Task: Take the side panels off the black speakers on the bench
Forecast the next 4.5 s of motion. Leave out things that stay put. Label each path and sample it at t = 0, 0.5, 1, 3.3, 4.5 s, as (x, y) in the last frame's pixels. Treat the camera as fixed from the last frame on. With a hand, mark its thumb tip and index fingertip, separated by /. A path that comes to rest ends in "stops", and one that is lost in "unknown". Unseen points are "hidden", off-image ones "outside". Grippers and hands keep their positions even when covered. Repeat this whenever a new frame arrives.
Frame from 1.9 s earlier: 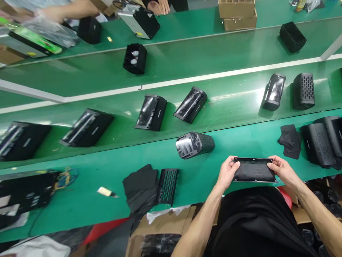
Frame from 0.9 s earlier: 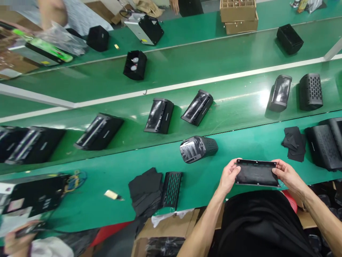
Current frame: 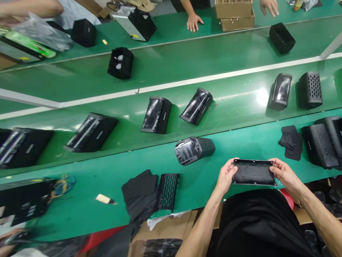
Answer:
black perforated side panel with mesh lining: (254, 173) (253, 172) (253, 170) (237, 164) hidden
black speaker: (281, 91) (281, 91) (281, 91) (296, 152) (263, 159)
left hand: (239, 167)/(239, 160) (236, 165)/(238, 159) (238, 168)/(238, 158) (218, 155)/(248, 152) (237, 164)/(250, 142)
right hand: (268, 167)/(268, 163) (270, 163)/(268, 161) (269, 162)/(268, 158) (308, 161)/(292, 131) (269, 171)/(276, 127)

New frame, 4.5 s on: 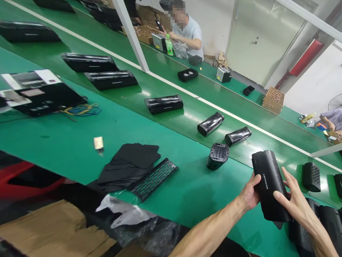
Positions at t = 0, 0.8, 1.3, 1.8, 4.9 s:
black speaker: (271, 186) (287, 197) (284, 195) (263, 185) (291, 161)
black perforated side panel: (154, 179) (154, 179) (154, 179) (154, 179) (188, 195)
left hand: (259, 175)/(266, 170) (268, 190)/(273, 154) (274, 183)/(273, 157) unknown
right hand: (275, 194)/(284, 170) (298, 221)/(315, 201) (299, 217)/(310, 200) (278, 220)/(288, 198) (270, 199)/(271, 197)

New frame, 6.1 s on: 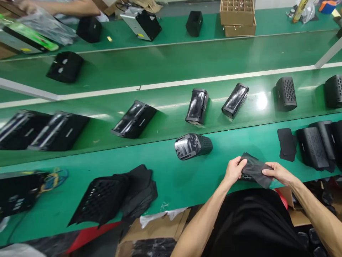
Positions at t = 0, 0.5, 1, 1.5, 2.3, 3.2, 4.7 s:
black perforated side panel: (247, 175) (254, 176) (254, 176) (257, 175) (257, 175) (255, 175) (252, 173)
left hand: (248, 159)/(246, 164) (242, 174)/(240, 178) (243, 164)/(238, 168) (241, 169)/(236, 166) (239, 172)/(235, 165) (237, 169)/(234, 164) (228, 164)/(232, 161)
right hand: (262, 172)/(263, 173) (263, 171)/(266, 173) (264, 165)/(266, 167) (269, 166)/(269, 164) (272, 166)/(270, 164) (269, 169)/(268, 165) (272, 162)/(267, 163)

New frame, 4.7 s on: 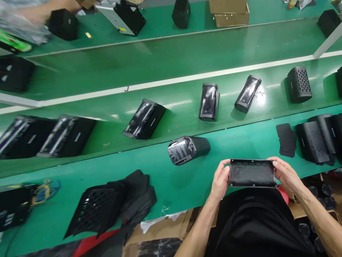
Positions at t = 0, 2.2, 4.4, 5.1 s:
black speaker: (248, 94) hidden (254, 179) (257, 163)
black perforated side panel: (252, 173) (241, 178) hidden hidden
black mesh cloth sheet: (252, 173) (241, 178) hidden hidden
left hand: (227, 165)/(231, 162) (216, 161)/(243, 157) (220, 162)/(237, 152) (212, 152)/(239, 131)

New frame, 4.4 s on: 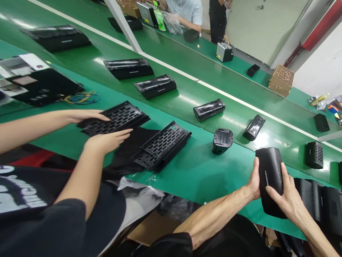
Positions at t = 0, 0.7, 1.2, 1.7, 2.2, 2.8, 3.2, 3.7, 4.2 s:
black speaker: (271, 181) (281, 167) (286, 179) (267, 190) (264, 191) (253, 199) (254, 199) (252, 208) (253, 207)
left hand: (259, 155)/(266, 157) (258, 146)/(271, 147) (270, 168)/(275, 143) (259, 180)/(257, 158) (255, 171)/(255, 166) (268, 184)/(263, 184) (241, 192)/(239, 183) (243, 187)/(238, 186) (244, 188)/(238, 181)
right hand: (269, 182)/(282, 163) (277, 187)/(305, 180) (296, 203)/(306, 184) (282, 202)/(278, 196) (279, 203)/(269, 203) (273, 181)/(266, 178) (275, 207)/(269, 197) (268, 205)/(263, 205) (267, 201)/(264, 204)

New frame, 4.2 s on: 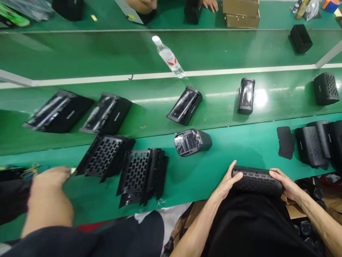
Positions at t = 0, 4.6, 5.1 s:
black speaker: (258, 181) (291, 91) (291, 91)
black perforated side panel: hidden (244, 171) (254, 169)
black mesh cloth sheet: hidden (281, 139) (292, 135)
left hand: (242, 172)/(238, 162) (244, 162)/(244, 160) (273, 152)/(268, 145)
right hand: (269, 171)/(269, 171) (275, 144)/(277, 144) unknown

